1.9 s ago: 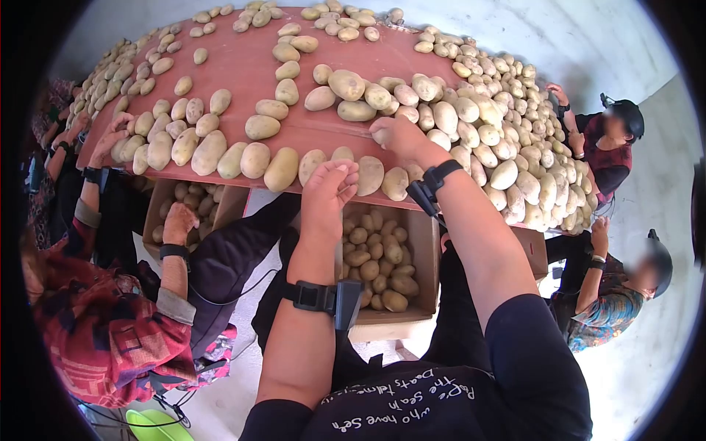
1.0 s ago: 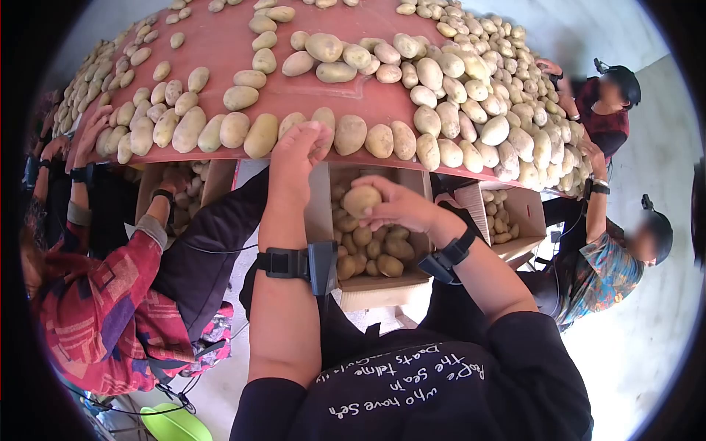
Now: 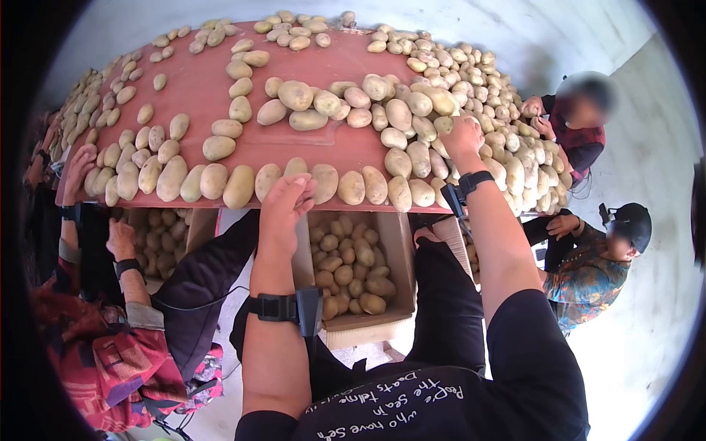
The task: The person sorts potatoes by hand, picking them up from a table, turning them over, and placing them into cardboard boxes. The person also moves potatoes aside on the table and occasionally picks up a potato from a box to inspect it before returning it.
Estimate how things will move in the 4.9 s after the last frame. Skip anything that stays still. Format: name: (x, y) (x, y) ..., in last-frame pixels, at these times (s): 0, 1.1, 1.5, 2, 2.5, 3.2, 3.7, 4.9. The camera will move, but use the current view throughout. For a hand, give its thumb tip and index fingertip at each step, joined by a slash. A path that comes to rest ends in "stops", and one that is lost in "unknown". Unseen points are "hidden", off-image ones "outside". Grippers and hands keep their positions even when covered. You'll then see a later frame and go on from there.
yellow-brown oval potato: (446, 126) (335, 216) (357, 244) hidden hidden hidden hidden hidden
large blemished potato: (440, 100) (414, 104) (418, 99) (415, 170) (382, 194) (391, 216) (367, 192) (408, 222)
left hand: (298, 181)/(306, 177) (319, 180)/(350, 189) (365, 217)/(372, 225) (382, 237)/(384, 244) (368, 209)/(376, 202) (377, 222)/(394, 199) (359, 189)/(373, 165) (341, 163)/(357, 179)
right hand: (442, 135)/(455, 120) (420, 115)/(417, 92) (417, 110)/(424, 87) (440, 173)/(429, 156) (398, 205)/(399, 180) (419, 256)/(403, 214) (406, 217)/(366, 171) (414, 241)/(391, 208)

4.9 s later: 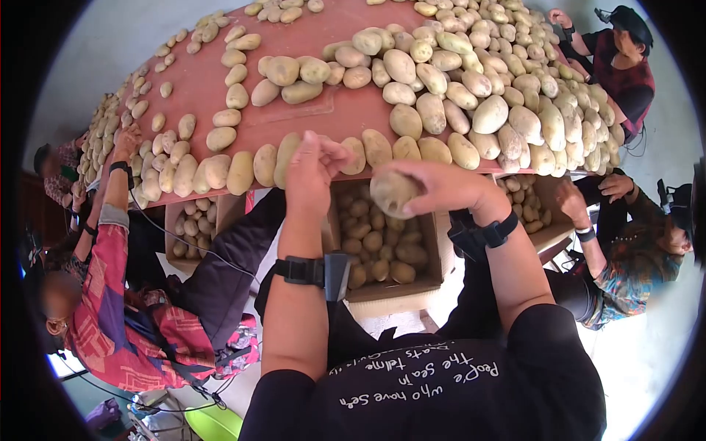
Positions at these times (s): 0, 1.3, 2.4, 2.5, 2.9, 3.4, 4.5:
pale oval potato: (431, 79) (433, 73) (377, 232) (370, 231) hidden hidden hidden
broad tan potato: (431, 112) (431, 112) (428, 108) (428, 108) (428, 103) (436, 101) (358, 134)
left hand: (309, 135)/(332, 149) (374, 132)/(381, 131) (399, 218)/(387, 222) (400, 218)/(388, 221) (410, 198)/(414, 197) (404, 168)/(412, 156) (323, 126)/(356, 113)
right hand: (406, 215)/(378, 176) (437, 78)/(446, 65) (436, 127)/(422, 98) (439, 127)/(421, 98) (436, 124)/(421, 106) (444, 102)/(438, 84) (409, 129)/(397, 118)

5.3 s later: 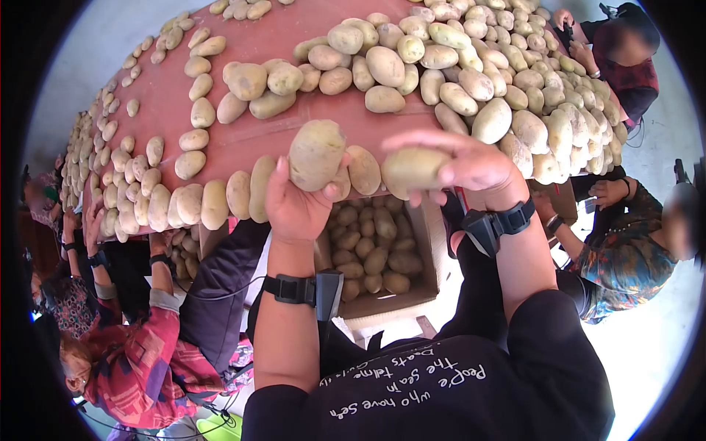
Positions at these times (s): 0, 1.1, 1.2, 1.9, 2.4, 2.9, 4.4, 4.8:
yellowish oblong potato: (417, 169) (370, 243) (376, 257) hidden hidden hidden hidden hidden
beige oval potato: (384, 99) (384, 99) (384, 99) (384, 99) (381, 106) (370, 135) hidden hidden
left hand: (276, 157)/(316, 130) (288, 196)/(315, 185) (276, 196)/(295, 188) (281, 186)/(297, 194) (296, 153)/(323, 135) (296, 142)/(315, 123) (401, 239)/(412, 214) (394, 241)/(416, 212)
right hand: (444, 181)/(386, 147) (375, 248)/(355, 233) (377, 261)/(362, 252) (378, 158)/(369, 149) (399, 127)/(390, 100) (386, 150)/(359, 134) (480, 96)/(468, 76) (487, 88)/(482, 65)

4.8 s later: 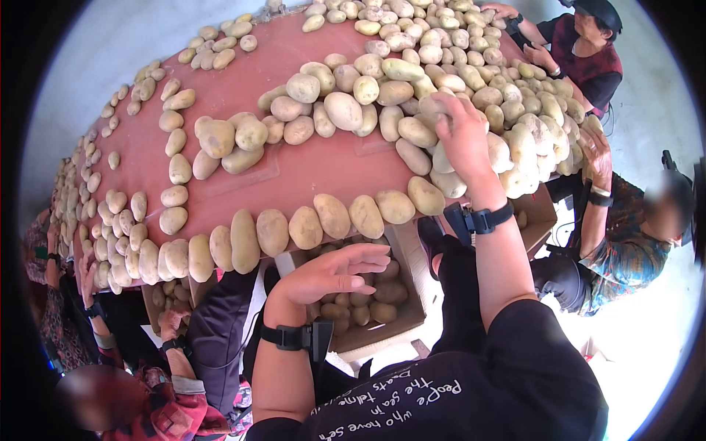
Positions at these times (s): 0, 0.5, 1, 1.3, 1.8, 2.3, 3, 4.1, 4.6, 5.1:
light tan oval potato: (435, 110) (337, 237) (339, 292) hidden hidden hidden hidden hidden hidden hidden
pale oblong potato: (417, 132) (417, 132) (412, 130) (413, 119) (358, 203) (328, 282) hidden hidden hidden hidden
pinkish elongated potato: (414, 157) (414, 157) (414, 157) (414, 157) hidden hidden (394, 141) (326, 292) hidden hidden
left hand: (363, 282)/(384, 251) (300, 216)/(354, 205) (342, 299)/(357, 283) (334, 291)/(340, 282) (304, 220)/(369, 229) (339, 278)/(349, 272) (356, 266)/(371, 261) (348, 273)/(352, 276) (348, 280)/(339, 281) (346, 281)/(338, 282)
right hand: (442, 119)/(434, 96) (390, 151)/(373, 134) (423, 142)/(411, 120) (423, 130)/(418, 107) (387, 176)/(359, 163) (412, 169)/(407, 146) (398, 159)/(393, 130) (394, 161)/(386, 145) (391, 161)/(383, 142) (373, 105)/(356, 79)

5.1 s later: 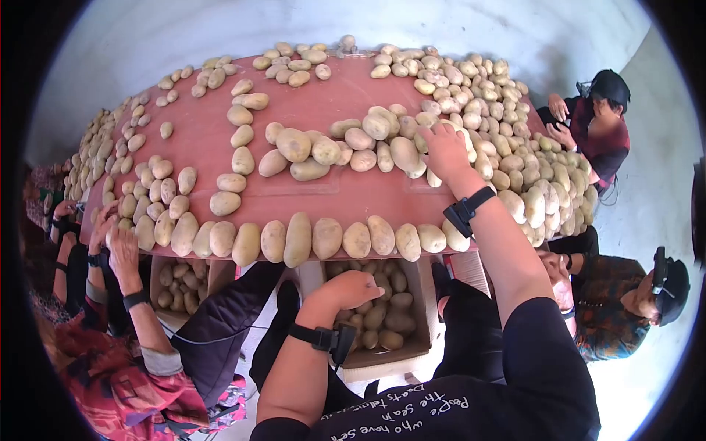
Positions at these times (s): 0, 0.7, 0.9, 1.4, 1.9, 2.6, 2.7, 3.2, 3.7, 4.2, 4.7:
yellow elongated potato: (422, 140) (389, 231) (368, 259) (347, 284) (339, 294) hidden hidden hidden hidden hidden hidden
large plump beige potato: (405, 154) (405, 154) (405, 154) (399, 154) (396, 277) (372, 277) (371, 281) (366, 300) hidden hidden hidden
large brownish potato: hidden hidden hidden hidden hidden hidden hidden hidden hidden (438, 146) (408, 208)
left hand: (382, 292)/(371, 294) (357, 240)/(385, 239) (351, 249)/(373, 241) (348, 284)/(360, 268) (338, 300)/(346, 287) (354, 251)/(389, 267) (360, 258)/(386, 264) (379, 303)/(374, 288) (394, 306)/(385, 286) (389, 301)/(382, 280) (365, 244)/(391, 246)
right hand: (430, 154)/(421, 130) (405, 233)/(400, 222) (399, 199)/(400, 183) (400, 171)/(395, 137) (407, 299)/(384, 247) (385, 297)/(362, 256) (390, 289)/(369, 262) (407, 284)/(389, 273) (428, 250)/(411, 233) (451, 154)/(437, 135) (409, 232)/(410, 188)

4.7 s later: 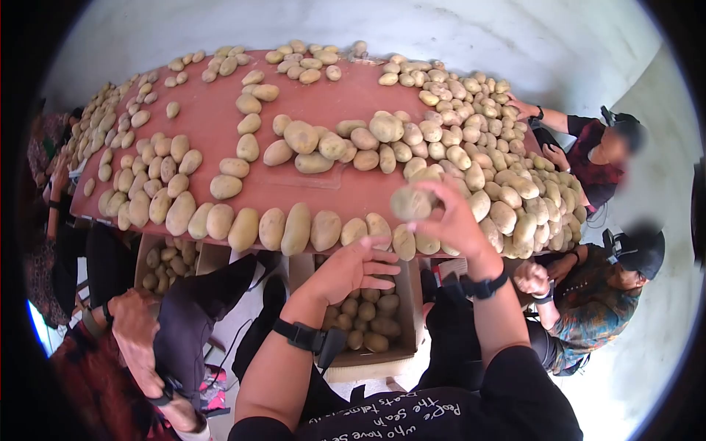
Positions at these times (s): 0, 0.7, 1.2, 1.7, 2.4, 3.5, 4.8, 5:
large brownish potato: (411, 204) (340, 250) hidden hidden hidden hidden hidden hidden
greenish-yellow potato: (427, 180) (383, 288) (357, 266) (374, 315) hidden hidden hidden hidden
left hand: (367, 235)/(390, 241) (332, 225)/(356, 230) (339, 237)/(370, 245) (311, 225)/(335, 238) (320, 230)/(339, 240) (336, 234)/(351, 240) (384, 312)/(381, 300) (370, 314)/(371, 302)
right hand: (411, 226)/(414, 185) (393, 301)/(368, 277) (385, 269)/(360, 248) (370, 320)/(356, 307) (409, 247)/(395, 234) (411, 201)/(410, 175) (432, 208)/(426, 190) (431, 210)/(424, 197)

